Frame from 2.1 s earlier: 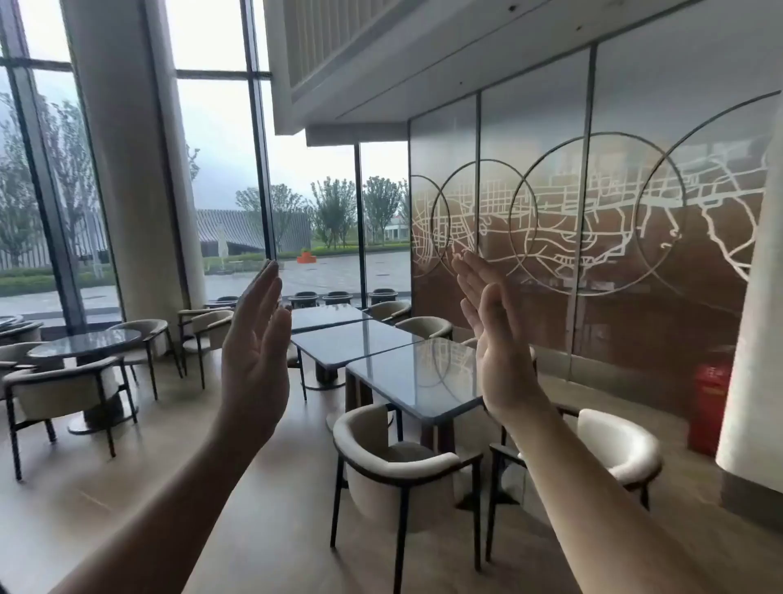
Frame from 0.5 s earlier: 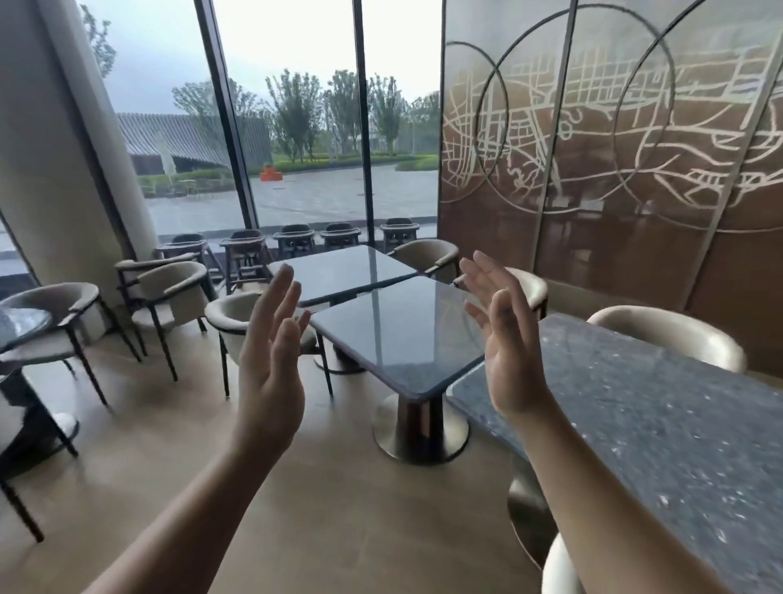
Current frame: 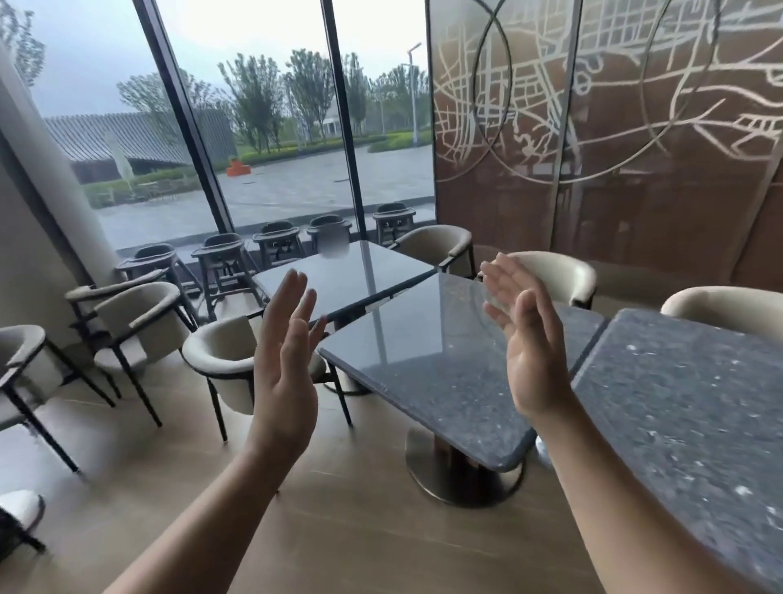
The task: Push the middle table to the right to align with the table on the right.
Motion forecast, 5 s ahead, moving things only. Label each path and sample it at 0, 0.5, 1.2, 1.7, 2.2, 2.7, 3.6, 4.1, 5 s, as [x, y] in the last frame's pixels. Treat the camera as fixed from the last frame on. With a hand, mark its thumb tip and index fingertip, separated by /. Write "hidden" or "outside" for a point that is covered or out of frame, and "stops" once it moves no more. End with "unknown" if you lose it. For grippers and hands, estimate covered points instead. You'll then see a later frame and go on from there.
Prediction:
square gray speckled table: [455, 355] [455, 355] [455, 355] [455, 355] [450, 352] [445, 348] [446, 348] [446, 348] [455, 339]
left hand: [294, 317]/[293, 271] [281, 261]/[289, 240] [336, 313]/[344, 290] [372, 381]/[392, 354] [375, 395]/[394, 375] [376, 394]/[395, 374] [377, 394]/[396, 374] [378, 391]/[397, 370] [386, 389]/[408, 367]
right hand: [521, 281]/[496, 249] [368, 256]/[379, 242] [359, 320]/[394, 318] [399, 401]/[426, 381] [402, 410]/[429, 397] [401, 406]/[427, 386] [403, 408]/[428, 388] [405, 406]/[430, 386] [415, 396]/[440, 377]

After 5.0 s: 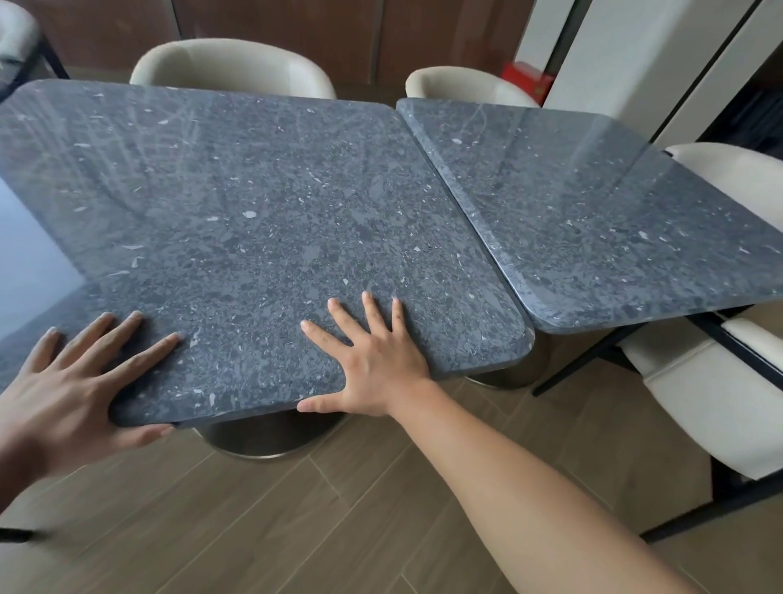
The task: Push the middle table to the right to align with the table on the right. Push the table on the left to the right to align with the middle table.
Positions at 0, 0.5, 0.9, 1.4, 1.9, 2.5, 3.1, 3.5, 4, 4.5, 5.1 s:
square gray speckled table: [226, 227] [226, 226] [225, 225] [226, 222] [226, 216] outside stops
left hand: [165, 445]/[176, 347] [163, 441]/[175, 345] [159, 441]/[173, 345] [165, 438]/[179, 341] [165, 426]/[182, 334] [104, 338]/[52, 260] unknown
right hand: [300, 402]/[307, 317] [302, 402]/[307, 318] [301, 402]/[306, 317] [301, 401]/[306, 317] [301, 385]/[305, 306] [310, 301]/[333, 265] unknown

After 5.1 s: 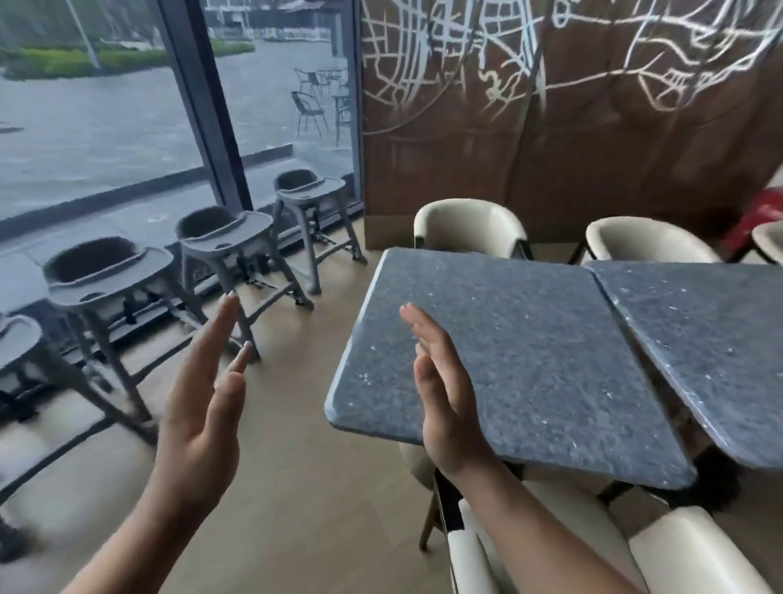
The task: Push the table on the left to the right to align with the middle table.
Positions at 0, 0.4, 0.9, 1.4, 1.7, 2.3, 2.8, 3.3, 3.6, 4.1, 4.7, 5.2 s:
left hand: [234, 365]/[232, 299] [312, 225]/[320, 196] [360, 209]/[383, 196] [335, 307]/[371, 306] [330, 363]/[366, 353] [333, 379]/[373, 377] [337, 381]/[370, 374] [353, 394]/[388, 385] [355, 397]/[392, 387] [361, 401]/[402, 394] [377, 376]/[405, 364] [335, 215]/[356, 207]
right hand: [418, 347]/[407, 303] [391, 232]/[401, 220] [394, 242]/[424, 246] [335, 315]/[368, 331] [325, 365]/[357, 389] [330, 372]/[363, 393] [336, 376]/[368, 397] [351, 391]/[388, 408] [355, 395]/[392, 411] [360, 399]/[399, 415] [368, 383]/[403, 394] [327, 220]/[366, 231]

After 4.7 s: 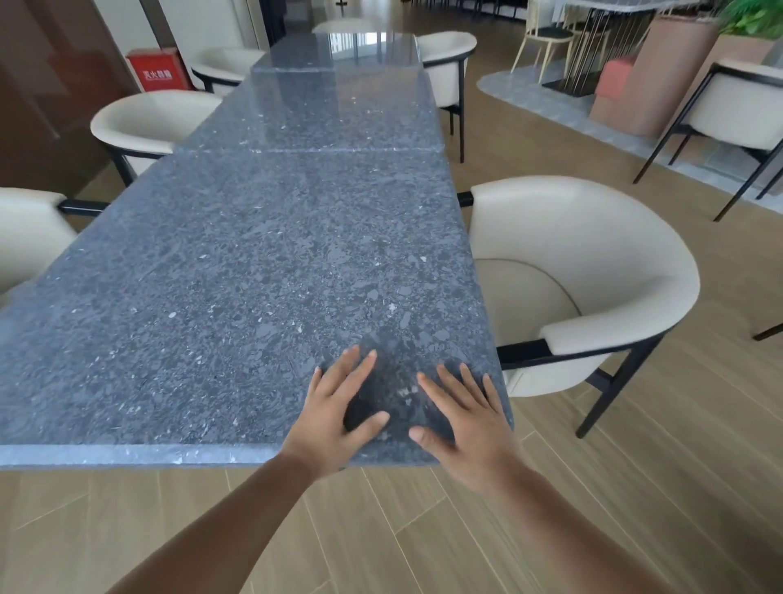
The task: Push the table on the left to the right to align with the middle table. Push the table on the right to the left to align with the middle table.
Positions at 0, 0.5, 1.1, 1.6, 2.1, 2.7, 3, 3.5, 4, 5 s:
left hand: [386, 413]/[374, 350] outside unknown

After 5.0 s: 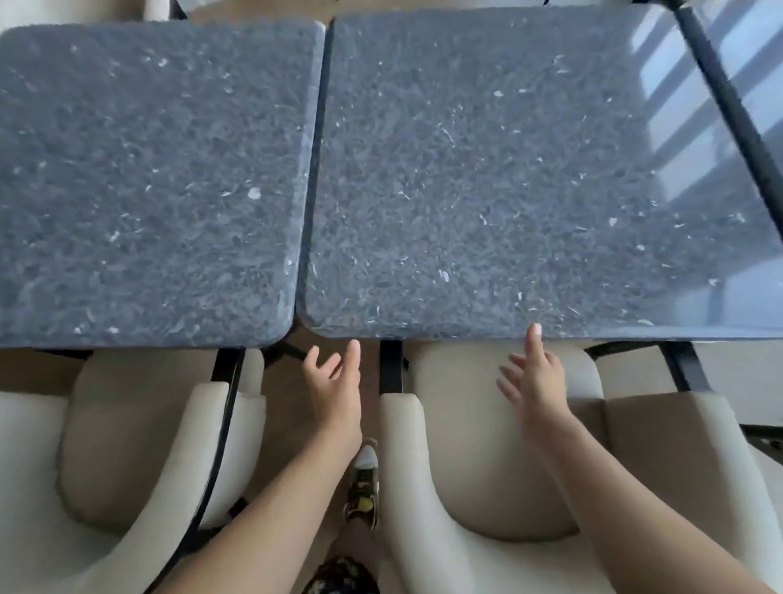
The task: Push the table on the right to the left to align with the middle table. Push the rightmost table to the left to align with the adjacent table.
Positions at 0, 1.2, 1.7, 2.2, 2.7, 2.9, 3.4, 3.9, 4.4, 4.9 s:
square gray speckled table: [526, 165] [522, 164] [517, 185] [498, 186] stops
square glossy gray table: [752, 73] [752, 73] [752, 73] [752, 73] [752, 73] [752, 73] [752, 73] [752, 73] [752, 73] outside
left hand: [357, 343]/[323, 342] [354, 314]/[348, 319] [354, 329]/[347, 334] [370, 338]/[313, 332] outside outside outside outside outside outside
right hand: [532, 324]/[512, 341] [514, 309]/[514, 312] [515, 326]/[511, 327] [518, 346]/[522, 371] outside unknown

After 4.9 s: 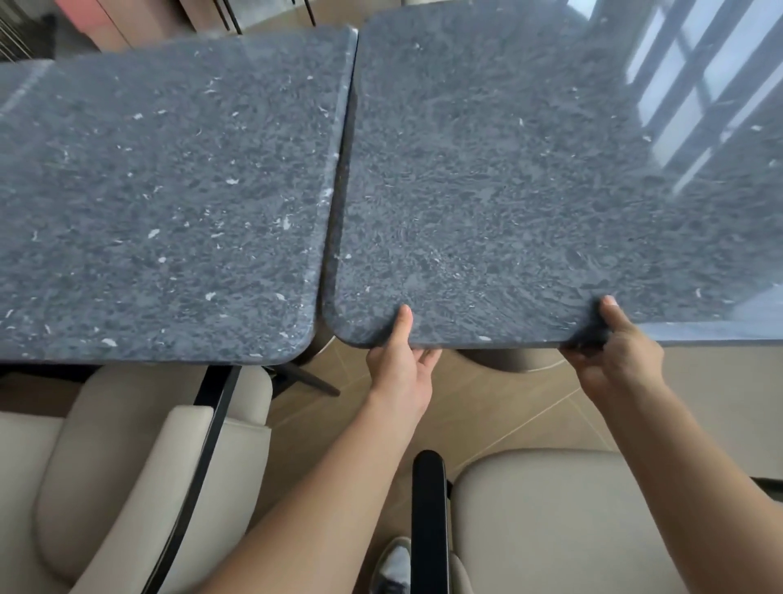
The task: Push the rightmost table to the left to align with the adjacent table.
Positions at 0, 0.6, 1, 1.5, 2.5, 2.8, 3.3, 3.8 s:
square glossy gray table: [563, 165] [564, 156] [561, 155] [566, 159] [567, 172] [567, 172] [575, 168] [631, 150]
left hand: [414, 307]/[409, 316] [417, 310]/[413, 314] [415, 309]/[411, 314] [412, 319]/[408, 321] [407, 331]/[398, 339] [405, 335]/[398, 341] [400, 335]/[402, 339] [504, 389]/[473, 348]
right hand: [589, 296]/[592, 308] [593, 295]/[598, 302] [595, 296]/[597, 302] [591, 306]/[590, 312] [586, 322]/[592, 328] [583, 328]/[588, 334] [588, 333]/[594, 344] [779, 424]/[758, 394]

